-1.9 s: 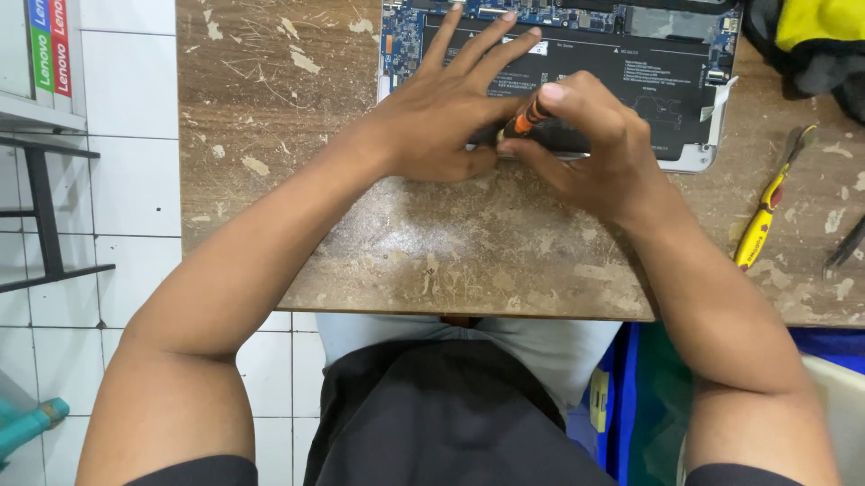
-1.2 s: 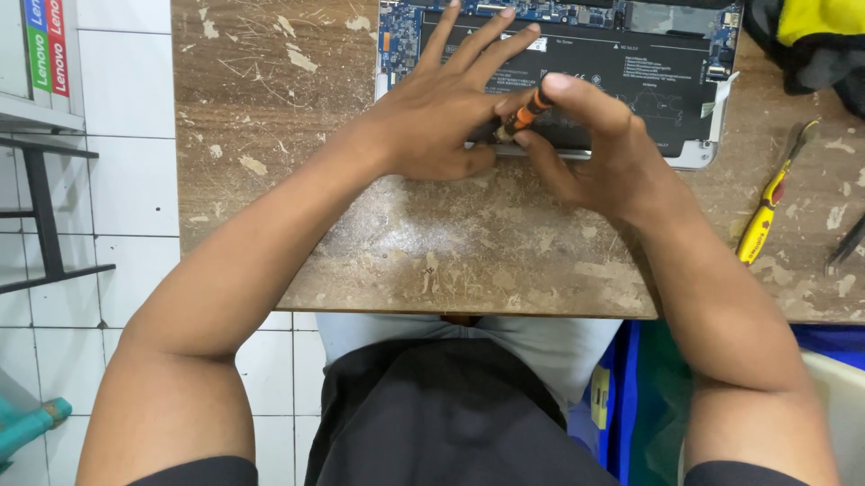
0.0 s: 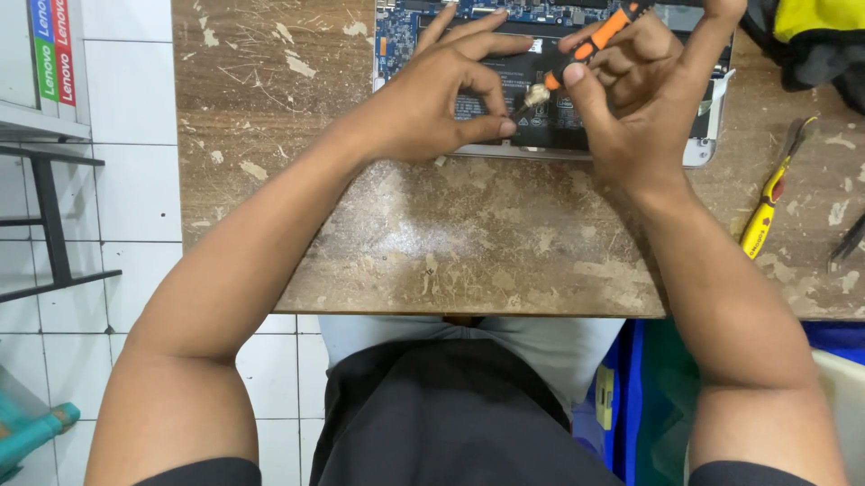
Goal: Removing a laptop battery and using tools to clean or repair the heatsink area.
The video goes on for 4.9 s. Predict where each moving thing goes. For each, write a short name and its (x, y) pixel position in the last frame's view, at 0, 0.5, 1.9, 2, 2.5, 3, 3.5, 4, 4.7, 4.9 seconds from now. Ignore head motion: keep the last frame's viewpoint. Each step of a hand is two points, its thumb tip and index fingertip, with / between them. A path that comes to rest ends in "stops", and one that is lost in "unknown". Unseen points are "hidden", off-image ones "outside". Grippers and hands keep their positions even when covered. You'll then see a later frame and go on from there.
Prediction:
orange and black precision screwdriver: (596, 39) (590, 42) (579, 49) (579, 49) (578, 50) (579, 50) (581, 53) (576, 59) (585, 59) (585, 58)
left hand: (515, 136)/(495, 134) (524, 129)/(493, 133) (530, 127)/(502, 132) (530, 127)/(502, 132) (531, 127)/(501, 132) (532, 129)/(500, 132) (532, 131)/(500, 133) (533, 138)/(498, 139) (526, 110)/(517, 124) (528, 122)/(513, 133)
right hand: (573, 54)/outside (559, 64)/outside (547, 73)/outside (545, 73)/outside (547, 73)/outside (546, 74)/outside (545, 80)/outside (539, 87)/(636, 3) (546, 82)/(650, 1) (548, 83)/outside

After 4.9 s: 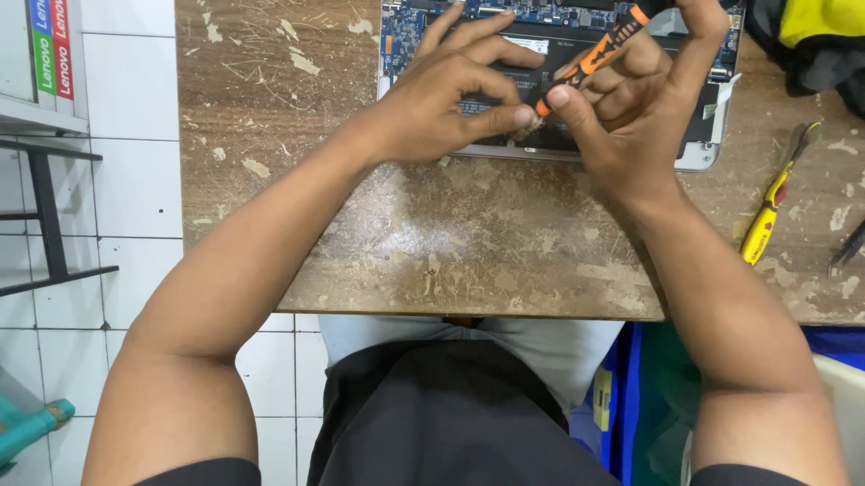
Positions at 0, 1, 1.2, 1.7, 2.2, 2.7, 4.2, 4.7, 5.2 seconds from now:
orange and black precision screwdriver: (592, 59) (572, 56) (560, 53) (477, 33) (435, 56) (440, 70) (422, 71) (436, 68) (441, 71)
left hand: (533, 123)/(517, 134) (451, 1)/(484, 30) (446, 1)/(472, 26) outside/(457, 1) outside/(455, 31) (402, 7)/(454, 15) (443, 62)/(411, 36) (469, 72)/(427, 54) (466, 72)/(444, 59)
right hand: (554, 83)/(662, 1) (535, 77)/(634, 6) (528, 73)/outside (451, 60)/outside (415, 84)/(454, 6) (423, 95)/(458, 27) (417, 119)/(435, 47) (419, 119)/(447, 92) (414, 128)/(415, 115)

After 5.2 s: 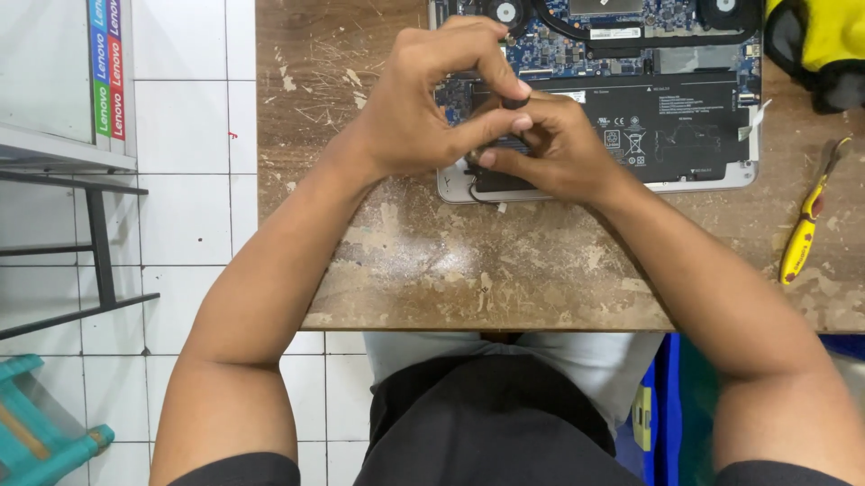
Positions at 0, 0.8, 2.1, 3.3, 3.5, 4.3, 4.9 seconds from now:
left hand: (533, 112)/(515, 102) (549, 113)/(521, 91) (528, 110)/(525, 97) (538, 141)/(497, 104) (523, 112)/(509, 95) (499, 100)/(500, 86) (534, 119)/(509, 95)
right hand: (476, 160)/(475, 148) (479, 152)/(489, 118) (488, 146)/(476, 135) (476, 153)/(487, 123) (489, 143)/(477, 129) stops

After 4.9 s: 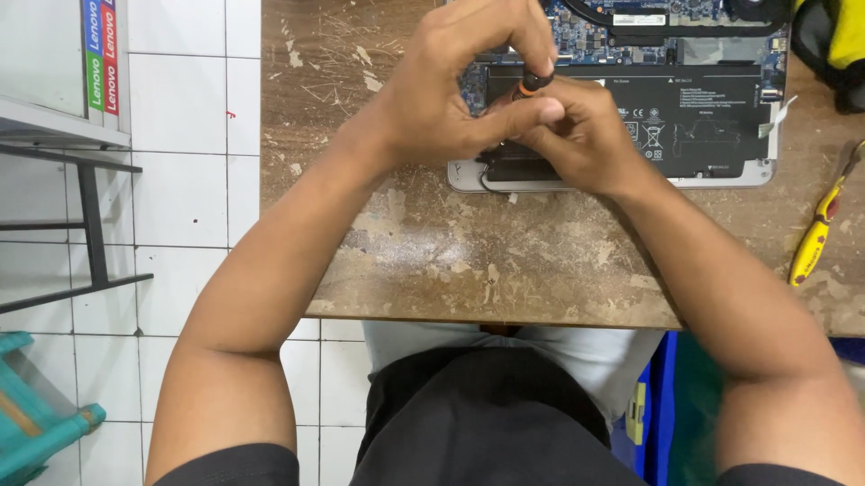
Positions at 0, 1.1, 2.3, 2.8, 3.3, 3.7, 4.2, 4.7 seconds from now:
left hand: (566, 105)/(539, 79) (563, 107)/(537, 93) (529, 87)/(545, 70) (566, 108)/(550, 86) (573, 128)/(546, 85) (535, 89)/(548, 75) (535, 81)/(552, 67) (562, 90)/(545, 68)
right hand: (507, 126)/(500, 113) (493, 146)/(489, 107) (517, 121)/(522, 140) (513, 129)/(500, 121) (493, 132)/(504, 104) (513, 122)/(488, 116) (518, 119)/(507, 126) (508, 124)/(497, 118)

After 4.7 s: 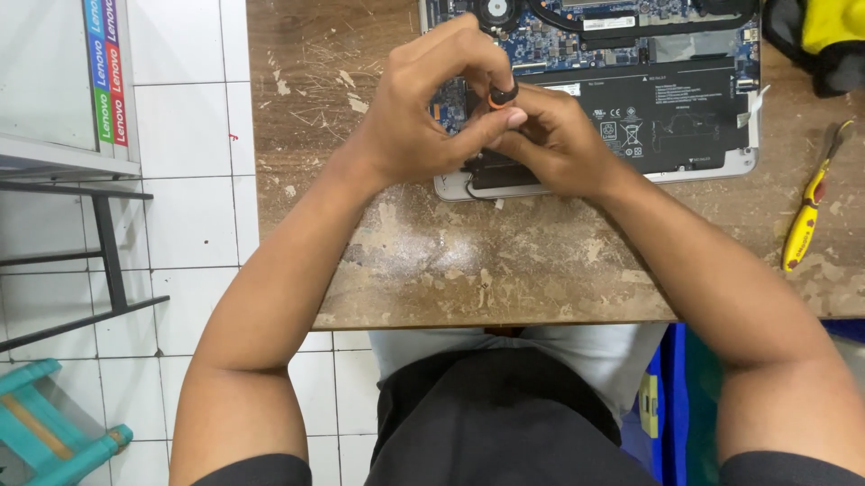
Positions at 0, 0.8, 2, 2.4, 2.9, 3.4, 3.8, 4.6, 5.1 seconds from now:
orange and black precision screwdriver: (496, 104) (499, 97) (493, 105) (492, 116) (488, 119) (487, 130) (492, 124) stops
left hand: (525, 106)/(507, 87) (498, 98)/(509, 84) (439, 162)/(449, 149) (453, 177)/(442, 152) (451, 175)/(442, 155) (457, 175)/(444, 152) (455, 180)/(452, 158) (446, 177)/(445, 158) (438, 171)/(444, 160)
right hand: (484, 137)/(473, 131) (493, 132)/(468, 119) (479, 135)/(538, 39) (469, 145)/(511, 80) (474, 148)/(505, 83) (477, 152)/(498, 89) (473, 149)/(505, 81) (470, 153)/(499, 97) (475, 151)/(507, 87)

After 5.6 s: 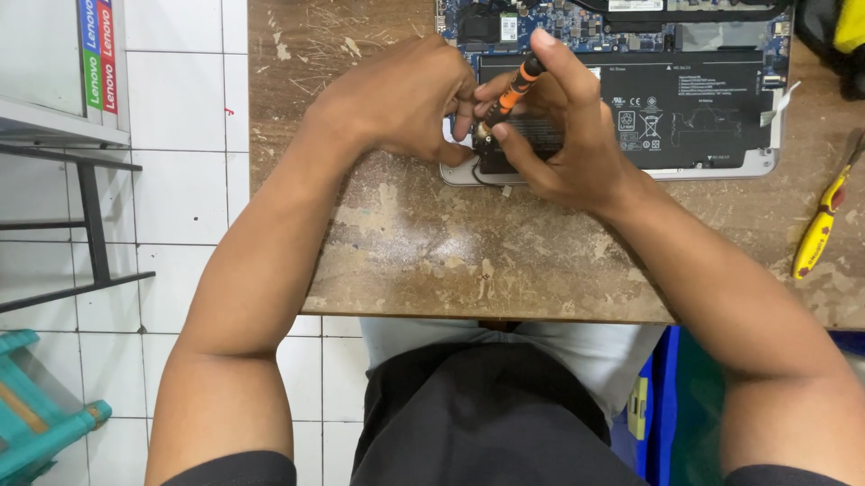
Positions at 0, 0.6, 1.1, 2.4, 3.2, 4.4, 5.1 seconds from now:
orange and black precision screwdriver: (511, 96) (538, 75) (553, 60) (558, 59) (558, 59) (560, 64) (562, 71)
left hand: (445, 151)/(450, 141) (451, 160)/(453, 142) (479, 153)/(467, 134) (511, 142)/(483, 112) (518, 131)/(507, 106) (526, 131)/(525, 66) (516, 121)/(534, 76)
right hand: (495, 122)/(540, 43) (518, 103)/(589, 16) (532, 84)/(615, 1) (531, 83)/(612, 5) (528, 84)/(613, 9) (517, 83)/(604, 8) (520, 79)/(594, 12)

